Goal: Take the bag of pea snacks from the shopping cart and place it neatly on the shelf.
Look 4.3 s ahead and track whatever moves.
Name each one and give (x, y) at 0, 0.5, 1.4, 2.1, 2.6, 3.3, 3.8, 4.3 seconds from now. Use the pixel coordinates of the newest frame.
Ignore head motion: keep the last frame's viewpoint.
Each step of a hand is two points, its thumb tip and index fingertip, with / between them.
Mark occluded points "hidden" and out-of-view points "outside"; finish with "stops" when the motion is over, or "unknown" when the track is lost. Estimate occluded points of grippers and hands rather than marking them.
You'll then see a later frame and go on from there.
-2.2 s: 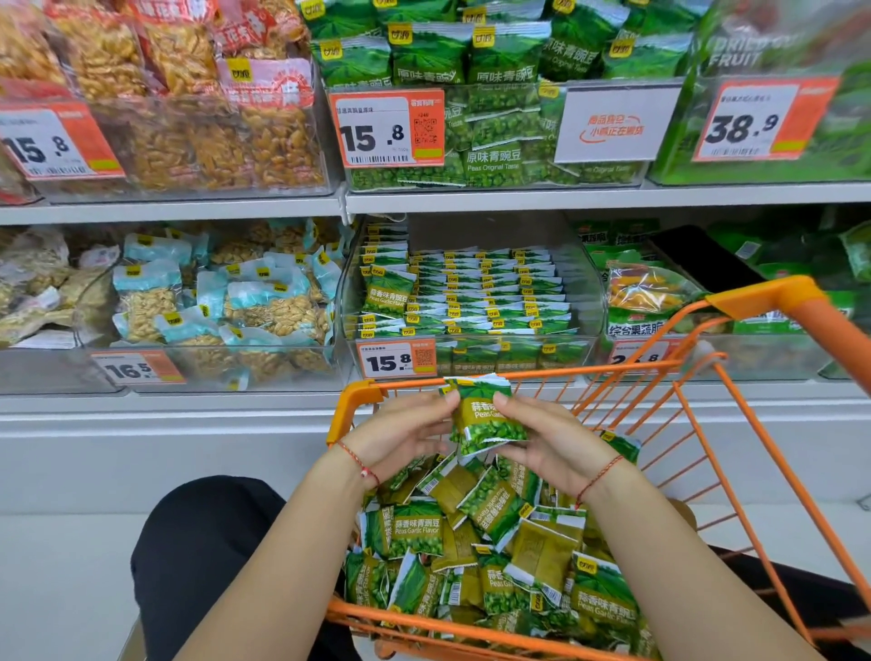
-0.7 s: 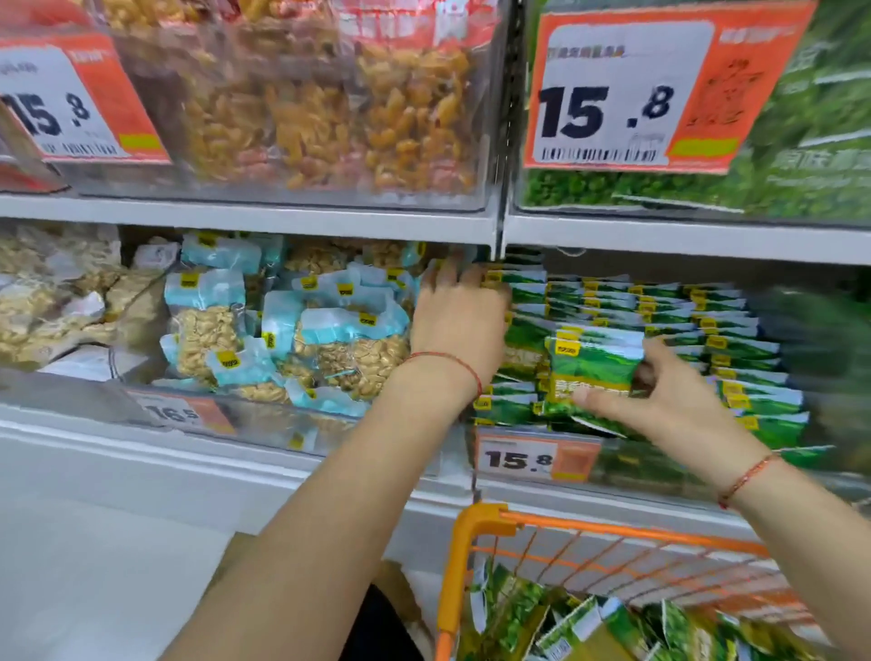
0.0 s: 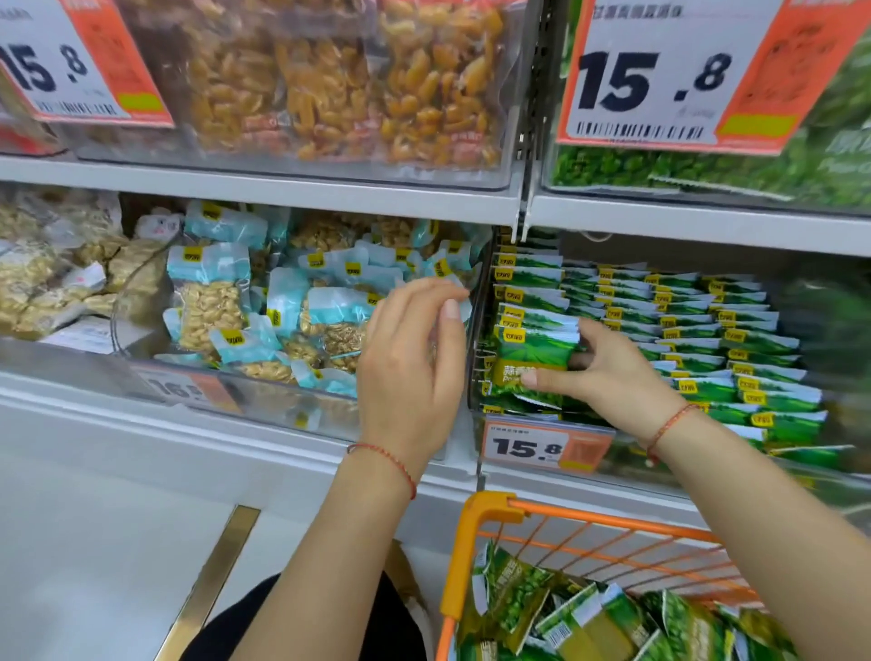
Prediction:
stack of green pea snack packets: (533, 360) (521, 359) (517, 379) stops
green garlic pea snack packet: hidden hidden hidden hidden hidden outside (734, 569) outside
green garlic pea snack packet: hidden hidden hidden hidden (603, 652) (696, 633) (757, 599) outside
left hand: (444, 301)/(461, 293) (425, 305)/(454, 292) (425, 311)/(454, 310) (608, 561)/(604, 579) (509, 609)/(505, 590) outside/(555, 650) (744, 583)/(724, 618) (818, 649)/outside
right hand: (514, 373)/(547, 317) (499, 361)/(540, 327) (529, 359)/(526, 322) (590, 546)/(624, 590) (624, 628)/(632, 596) (702, 654)/(676, 566) (824, 551)/(780, 479) outside/(801, 531)

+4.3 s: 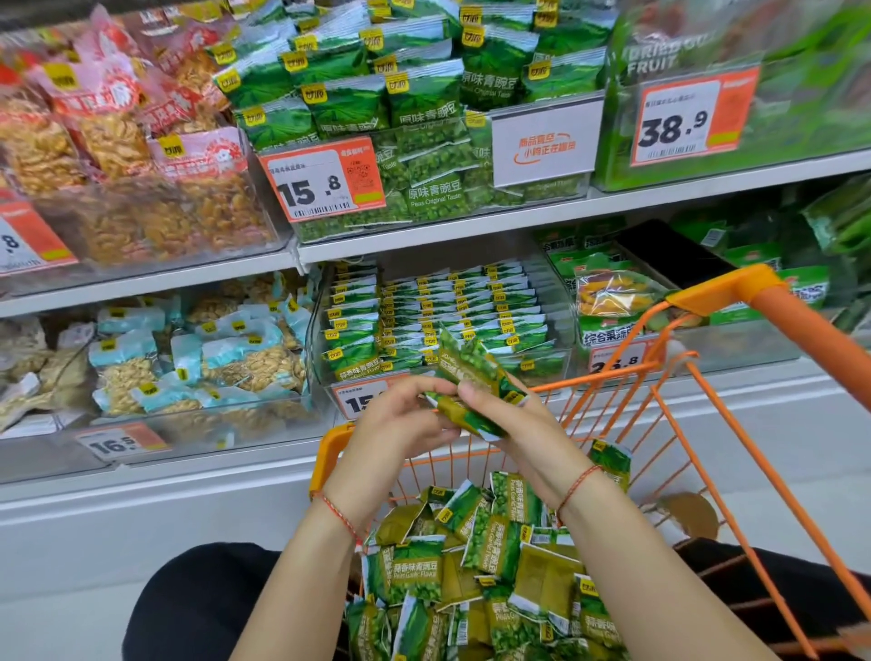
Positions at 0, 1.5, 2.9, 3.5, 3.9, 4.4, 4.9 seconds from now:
green garlic pea snack packet: (463, 414) (412, 397) (405, 442) (387, 400) (295, 357) (240, 338) (267, 319)
green garlic pea snack packet: (476, 368) (484, 409) (451, 416) (454, 453) (445, 387) (409, 370) (407, 355)
left hand: (446, 412)/(460, 393) (402, 399)/(404, 380) (412, 397)/(423, 376) (411, 413)/(411, 394) (337, 358)/(329, 357) (271, 346)/(269, 341) (327, 340)/(308, 315)
right hand: (457, 391)/(451, 370) (470, 426)/(483, 412) (427, 438)/(430, 403) (438, 427)/(442, 418) (442, 361)/(434, 347) (353, 350)/(370, 348) (367, 332)/(372, 339)

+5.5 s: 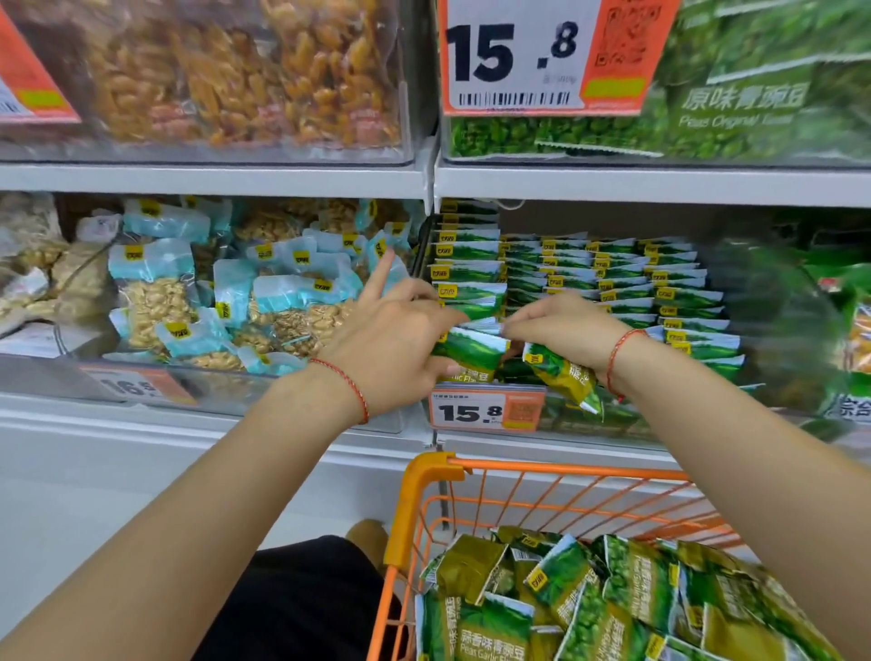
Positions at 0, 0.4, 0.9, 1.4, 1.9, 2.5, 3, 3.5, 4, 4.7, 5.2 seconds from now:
green garlic pea snack packet: (472, 352) (468, 360) (466, 357) (474, 362) (458, 367) stops
green garlic pea snack packet: (563, 376) (549, 391) (544, 378) (549, 393) (564, 386) (578, 365) (573, 322) (543, 358) (533, 359) (536, 227) (521, 212)
left hand: (464, 360)/(473, 303) (471, 342)/(460, 317) (448, 362)/(447, 340) (465, 346)/(485, 293) (482, 311)/(463, 275) (561, 358)/(536, 384) (392, 349)/(412, 319) (380, 362)/(412, 345) (449, 353)/(447, 313) (438, 280)/(446, 284) (444, 285)/(449, 290)
right hand: (492, 326)/(495, 347) (484, 340)/(488, 345) (476, 318)/(487, 332) (483, 326)/(488, 330) (511, 310)/(505, 325) (548, 289)/(538, 317) (587, 296)/(583, 291) (550, 328)/(554, 334) (536, 369)/(556, 328) (540, 236)/(550, 229) (518, 219)/(523, 221)

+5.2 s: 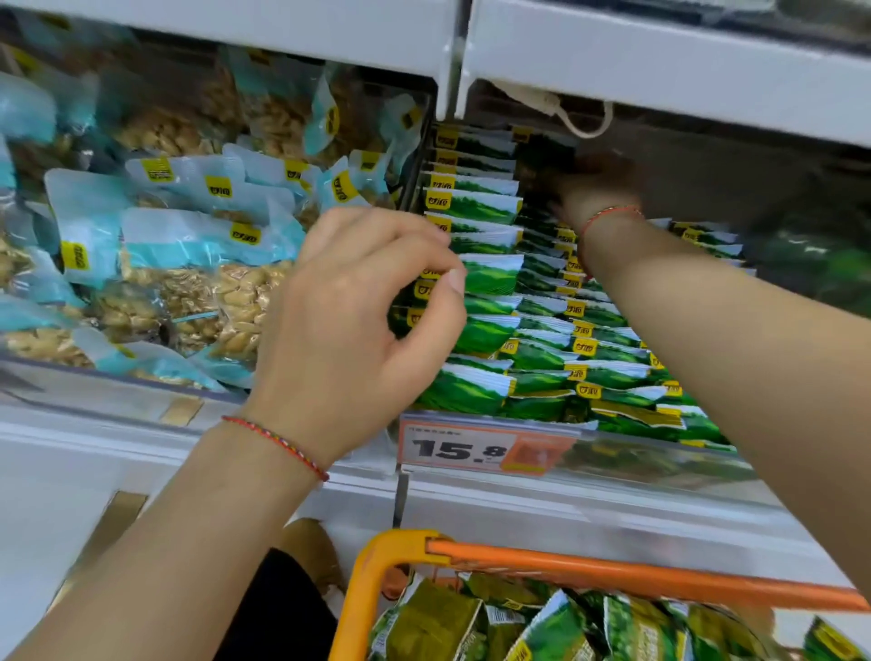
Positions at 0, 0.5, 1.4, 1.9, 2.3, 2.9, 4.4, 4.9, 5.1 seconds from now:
left hand: (443, 258)/(448, 266) (510, 437)/(521, 404) outside outside unknown
right hand: (534, 174)/(539, 177) (629, 319)/(642, 323) outside outside outside outside outside outside outside

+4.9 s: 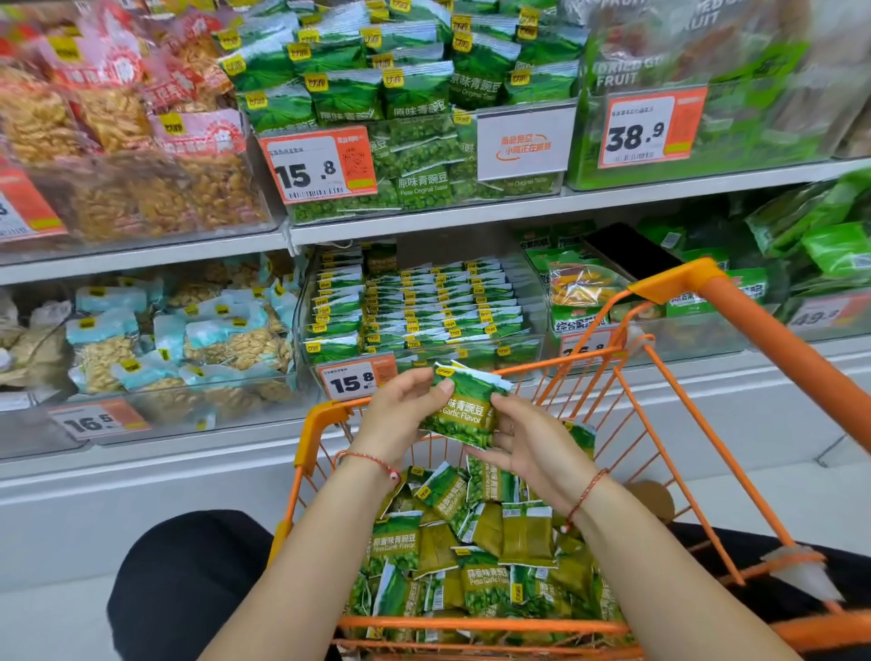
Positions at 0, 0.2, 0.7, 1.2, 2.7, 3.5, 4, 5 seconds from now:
green garlic pea snack packet: (465, 405) (462, 403) (468, 390) (413, 285) (385, 275) stops
green garlic pea snack packet: (479, 388) (475, 386) (476, 375) (415, 272) (379, 260) (379, 261) (379, 261) hidden
left hand: (450, 380)/(441, 372) (446, 382)/(445, 374) (453, 369)/(441, 365) (348, 314)/(343, 295) (343, 315)/(341, 297) (332, 329)/(334, 313) (441, 482)/(437, 468) (510, 487)/(493, 461)
right hand: (484, 395)/(467, 394) (480, 405)/(466, 393) (446, 388)/(470, 381) (384, 281)/(431, 272) (381, 274)/(406, 280) (420, 275)/(412, 272) (476, 391)/(486, 404) (568, 466)/(568, 438)

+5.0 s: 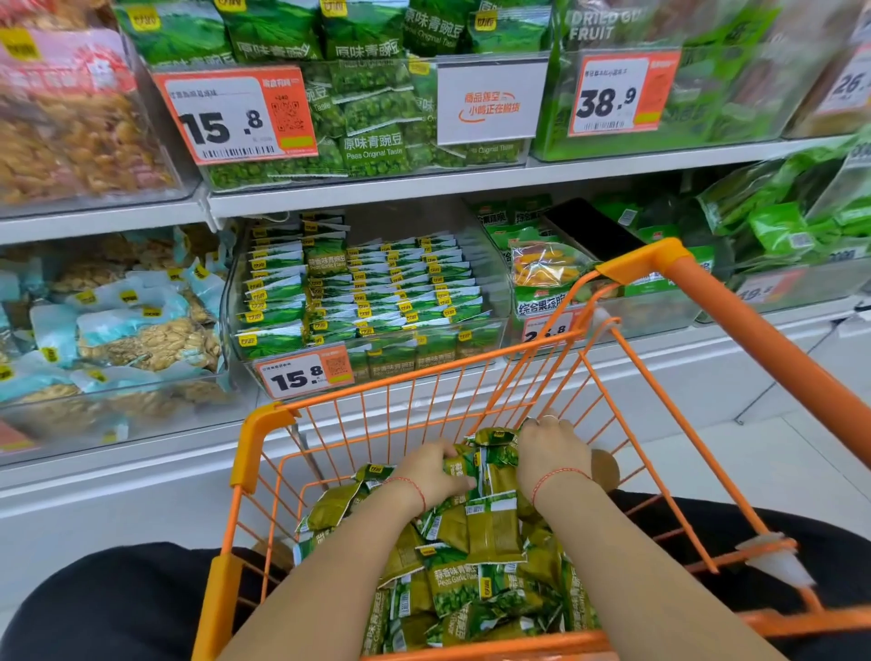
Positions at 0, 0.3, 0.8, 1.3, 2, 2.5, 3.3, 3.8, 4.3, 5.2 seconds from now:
bunch of green pea snack packets: hidden (501, 457) (470, 434) (466, 446) (497, 459) (461, 461) (378, 326) (367, 277) (340, 266) (334, 271)
left hand: (475, 478)/(456, 451) (461, 483)/(444, 444) (473, 420)/(471, 420) (458, 431)/(467, 432) (436, 483)/(427, 475) (456, 425)/(458, 422) (363, 322)/(347, 291) (284, 281)/(291, 258) (238, 266)/(240, 244) (246, 273)/(244, 251)
right hand: (534, 453)/(533, 423) (529, 466)/(524, 412) (483, 431)/(478, 424) (461, 418)/(464, 443) (495, 450)/(517, 435) (453, 414)/(446, 432) (360, 306)/(391, 309) (340, 270)/(381, 256) (320, 274)/(357, 242) (347, 279)/(339, 265)

